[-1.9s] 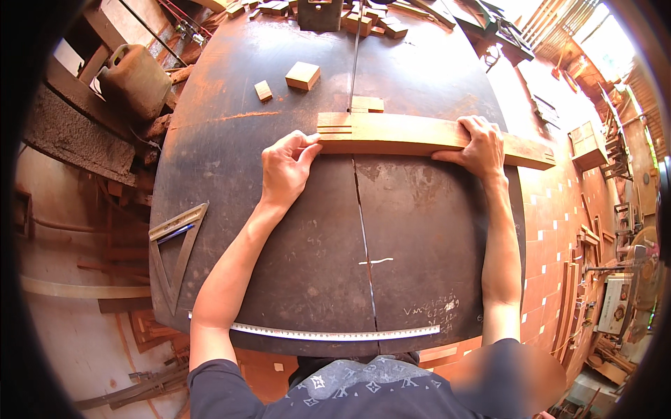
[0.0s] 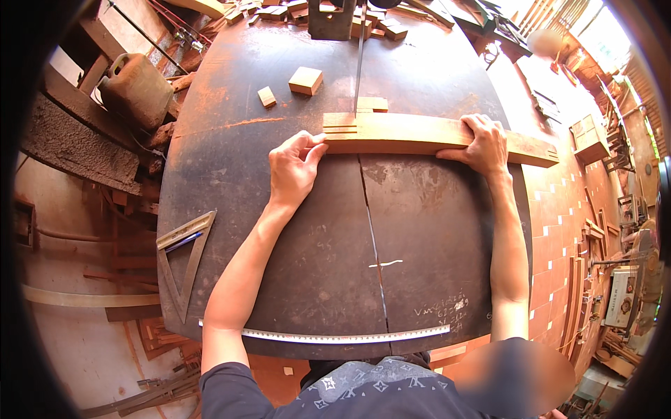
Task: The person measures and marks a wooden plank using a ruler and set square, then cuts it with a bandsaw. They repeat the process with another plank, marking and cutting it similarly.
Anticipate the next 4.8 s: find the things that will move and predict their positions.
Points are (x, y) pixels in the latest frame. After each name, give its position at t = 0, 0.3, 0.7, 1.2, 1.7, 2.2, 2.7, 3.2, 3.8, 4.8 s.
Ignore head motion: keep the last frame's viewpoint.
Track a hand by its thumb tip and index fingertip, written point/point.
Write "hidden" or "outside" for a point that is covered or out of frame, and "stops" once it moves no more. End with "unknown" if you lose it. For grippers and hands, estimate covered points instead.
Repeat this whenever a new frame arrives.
long wooden plank: (432, 135) (432, 130) (432, 129) (431, 127) (432, 128) (433, 133) (433, 125) (433, 125) (440, 126) (443, 123)
left hand: (324, 143)/(316, 148) (324, 138)/(316, 143) (323, 137)/(317, 141) (322, 135)/(318, 136) (323, 135)/(317, 139) (323, 142)/(319, 141) (323, 134)/(319, 136) (324, 133)/(321, 133) (340, 136)/(335, 134) (340, 129)/(337, 129)
right hand: (438, 154)/(464, 125) (436, 149)/(463, 121) (436, 148)/(463, 119) (435, 147)/(463, 119) (436, 147)/(463, 119) (437, 152)/(464, 123) (437, 146)/(463, 114) (436, 144)/(462, 115) (447, 144)/(470, 114) (449, 140)/(471, 110)

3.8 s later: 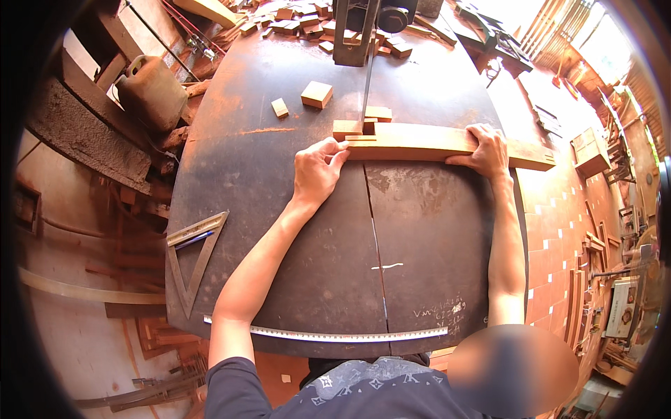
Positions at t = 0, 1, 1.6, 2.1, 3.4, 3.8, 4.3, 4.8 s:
long wooden plank: (440, 144) (443, 140) (442, 140) (442, 140) (444, 139) (451, 151) (454, 165) (394, 186)
wooden offcut block: (347, 129) (347, 129) (347, 129) (347, 129) (347, 129) (347, 128) (331, 89) (333, 89)
small wooden offcut: hidden hidden hidden hidden (339, 134) (332, 142) (314, 124) (297, 107)
left hand: (347, 151)/(343, 149) (348, 144)/(345, 145) (347, 146)/(343, 143) (347, 144)/(342, 142) (343, 144)/(330, 146) (332, 148)/(325, 114) (310, 102)/(288, 87) (333, 204)/(337, 164)
right hand: (447, 160)/(469, 132) (449, 157)/(471, 128) (446, 157)/(469, 130) (447, 156)/(469, 129) (445, 154)/(468, 129) (451, 167)/(472, 139) (453, 184)/(476, 154) (413, 206)/(436, 166)

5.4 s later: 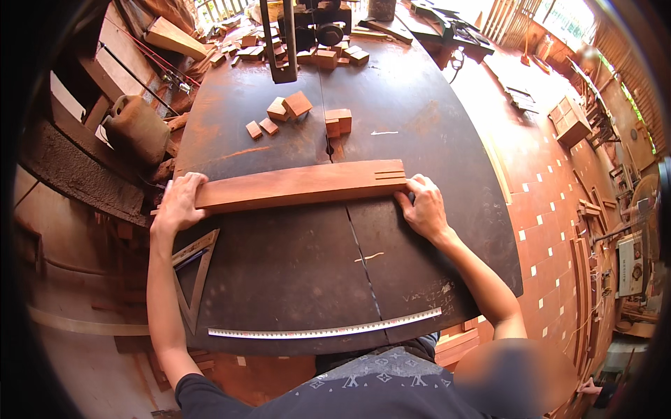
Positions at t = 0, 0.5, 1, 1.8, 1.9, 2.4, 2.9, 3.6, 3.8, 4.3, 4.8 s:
long wooden plank: (285, 186) (263, 182) (262, 173) (263, 170) stops
left hand: (204, 211)/(205, 181) (238, 204)/(222, 177) (238, 195)/(221, 170) (239, 193)/(223, 168) stops
right hand: (396, 195)/(399, 182) (365, 186)/(363, 177) (363, 175)/(365, 172) stops

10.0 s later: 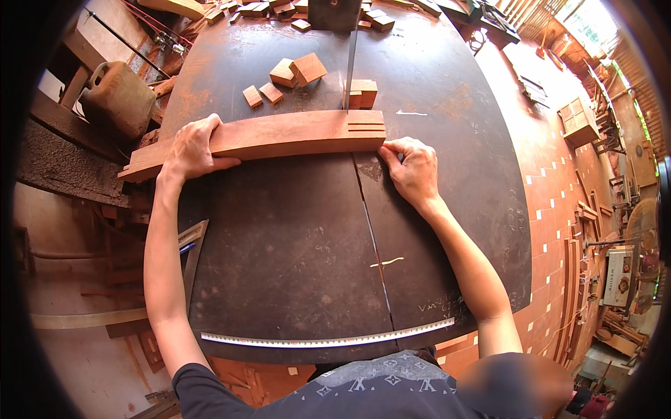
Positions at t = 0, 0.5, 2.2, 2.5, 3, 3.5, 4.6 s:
right hand: (382, 149)/(383, 145) (381, 147)/(382, 142) (380, 146)/(382, 142) (380, 144)/(382, 139) (380, 141)/(382, 136) (380, 139)/(382, 135) (365, 142)/(366, 139)

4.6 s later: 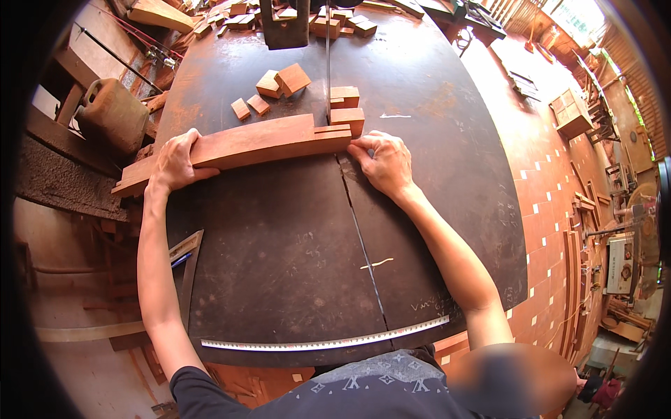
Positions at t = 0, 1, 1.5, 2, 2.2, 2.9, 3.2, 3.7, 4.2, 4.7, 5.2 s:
long wooden plank: (239, 147) (239, 143) (238, 142) (238, 141) (237, 141) (230, 153) (224, 163) (229, 172) (335, 227) (486, 277) (472, 337)
reddish wooden block: (345, 95) (345, 95) (345, 95) (345, 95) (345, 95) (345, 95) (336, 94) (343, 54) (349, 63) hidden hidden
wooden offcut block: (348, 118) (348, 118) (348, 118) (348, 118) (348, 118) (348, 118) (340, 109) (351, 68) (354, 71) (354, 71) hidden
small wooden offcut: hidden hidden hidden hidden hidden (340, 125) (337, 124) (362, 83) (371, 92) hidden hidden
left hand: (212, 171)/(195, 145) (212, 168)/(195, 143) (212, 167)/(195, 143) (213, 166)/(195, 142) (212, 165)/(195, 142) (209, 175)/(191, 151) (207, 186)/(189, 159) (224, 191)/(209, 162) (363, 250)/(362, 208) (440, 255)/(469, 231) (501, 275)/(521, 257)
right hand: (350, 148)/(352, 144) (348, 143)/(352, 140) (349, 140)/(353, 139) (349, 139)/(353, 138) (348, 139)/(352, 137) (357, 135)/(367, 115) (345, 126)/(348, 99) (361, 162)/(372, 134) (432, 259)/(458, 223) (503, 339)/(530, 329) (415, 378)/(421, 378)

